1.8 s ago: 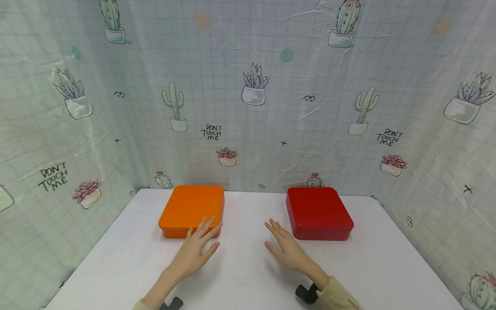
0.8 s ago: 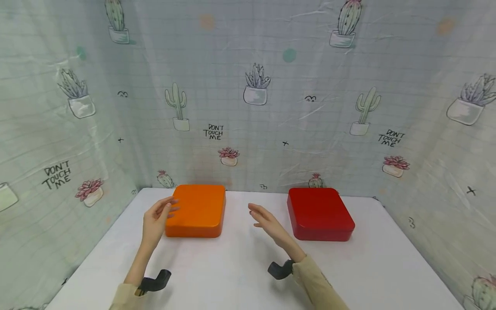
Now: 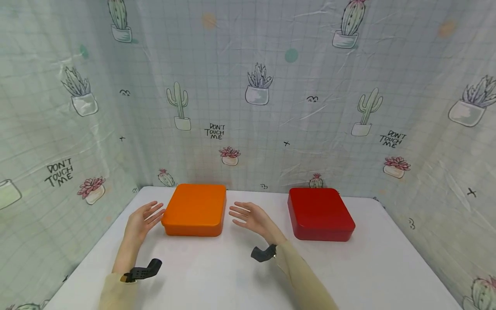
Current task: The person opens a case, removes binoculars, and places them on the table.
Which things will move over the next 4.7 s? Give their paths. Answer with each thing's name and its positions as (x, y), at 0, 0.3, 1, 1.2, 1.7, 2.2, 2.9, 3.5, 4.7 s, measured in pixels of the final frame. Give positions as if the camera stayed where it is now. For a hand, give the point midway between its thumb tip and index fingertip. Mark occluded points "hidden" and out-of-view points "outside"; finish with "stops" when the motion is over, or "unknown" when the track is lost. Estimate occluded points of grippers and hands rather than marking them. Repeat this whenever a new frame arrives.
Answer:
orange square lid: (195, 204) (195, 204) (195, 204) (195, 205) (195, 204) (194, 203) (195, 199) (204, 200) (235, 209)
left hand: (149, 202) (149, 204) (156, 199) (158, 198) (156, 197) (153, 196) (150, 191) (162, 192) (193, 200)
right hand: (237, 204) (231, 205) (228, 201) (228, 201) (228, 200) (229, 198) (232, 194) (241, 194) (274, 201)

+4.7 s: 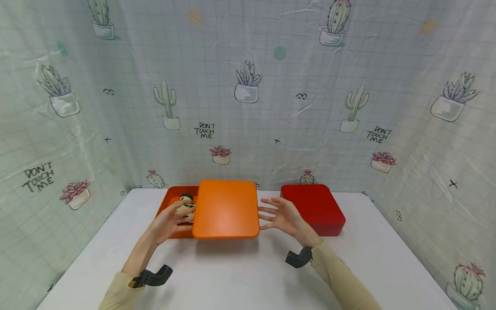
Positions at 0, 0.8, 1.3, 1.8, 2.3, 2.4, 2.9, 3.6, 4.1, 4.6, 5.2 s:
orange square lid: (226, 208) (248, 213) (251, 222) (250, 226) (250, 229) stops
left hand: (183, 201) (207, 207) (211, 211) (212, 215) (213, 217) (213, 217) (215, 218) (214, 220) (214, 221) (207, 217) (195, 211)
right hand: (266, 199) (282, 206) (285, 210) (283, 214) (282, 216) (282, 216) (281, 218) (280, 220) (281, 221) (285, 222) (280, 226)

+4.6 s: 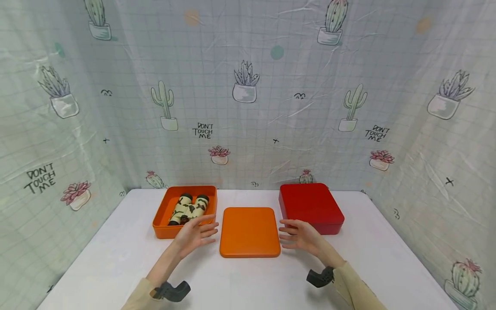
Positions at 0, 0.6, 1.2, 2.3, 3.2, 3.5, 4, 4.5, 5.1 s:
left hand: (206, 216) (194, 211) (182, 205) (185, 205) (189, 210) (189, 211) (189, 212) (189, 207) (184, 203)
right hand: (284, 221) (278, 224) (250, 230) (207, 231) (207, 233) unknown

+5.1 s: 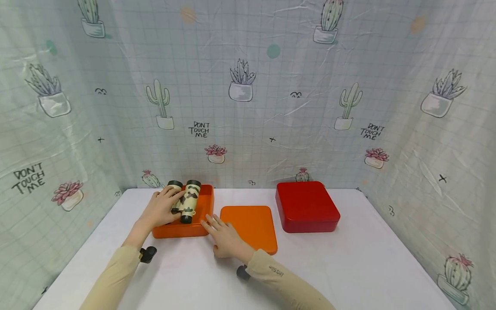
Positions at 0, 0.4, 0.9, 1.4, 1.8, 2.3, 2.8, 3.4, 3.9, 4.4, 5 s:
camouflage binoculars: (181, 201) (174, 202) (172, 213) (170, 235) (171, 250) (171, 263) (174, 264) (176, 261) (177, 262) (173, 261) (173, 261)
left hand: (181, 203) (174, 205) (172, 217) (167, 240) (168, 256) (169, 269) (174, 269) (175, 266) (175, 266) (182, 259) (209, 258)
right hand: (206, 235) (205, 235) (206, 235) (206, 235) (205, 235) (205, 235) (205, 235) (206, 235) (209, 235) (226, 242) (255, 249)

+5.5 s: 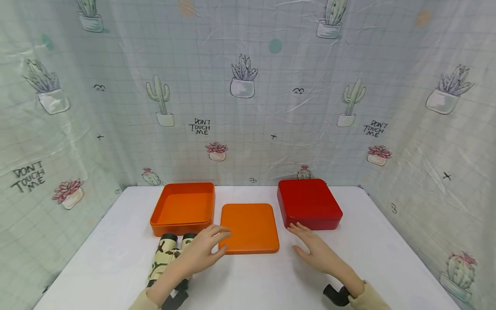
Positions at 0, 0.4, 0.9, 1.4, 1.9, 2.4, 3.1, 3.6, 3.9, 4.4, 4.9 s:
left hand: (229, 243) (240, 229) (250, 217) (259, 213) (261, 210) (272, 207) (275, 205) (275, 203) (275, 200) (271, 197) (270, 202)
right hand: (289, 239) (317, 226) (338, 209) (342, 199) (344, 196) (343, 198) (342, 198) (344, 197) (342, 196) (342, 195) (341, 199)

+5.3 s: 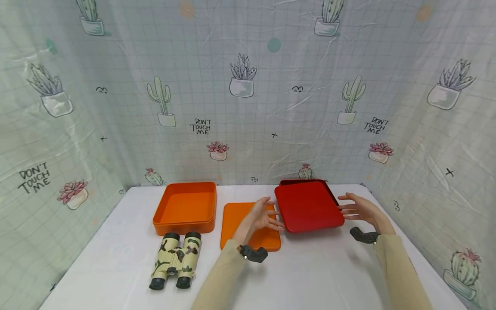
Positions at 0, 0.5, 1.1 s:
red square lid: (309, 207) (309, 209) (321, 211)
left hand: (272, 201) (271, 203) (283, 205)
right hand: (341, 196) (341, 197) (355, 203)

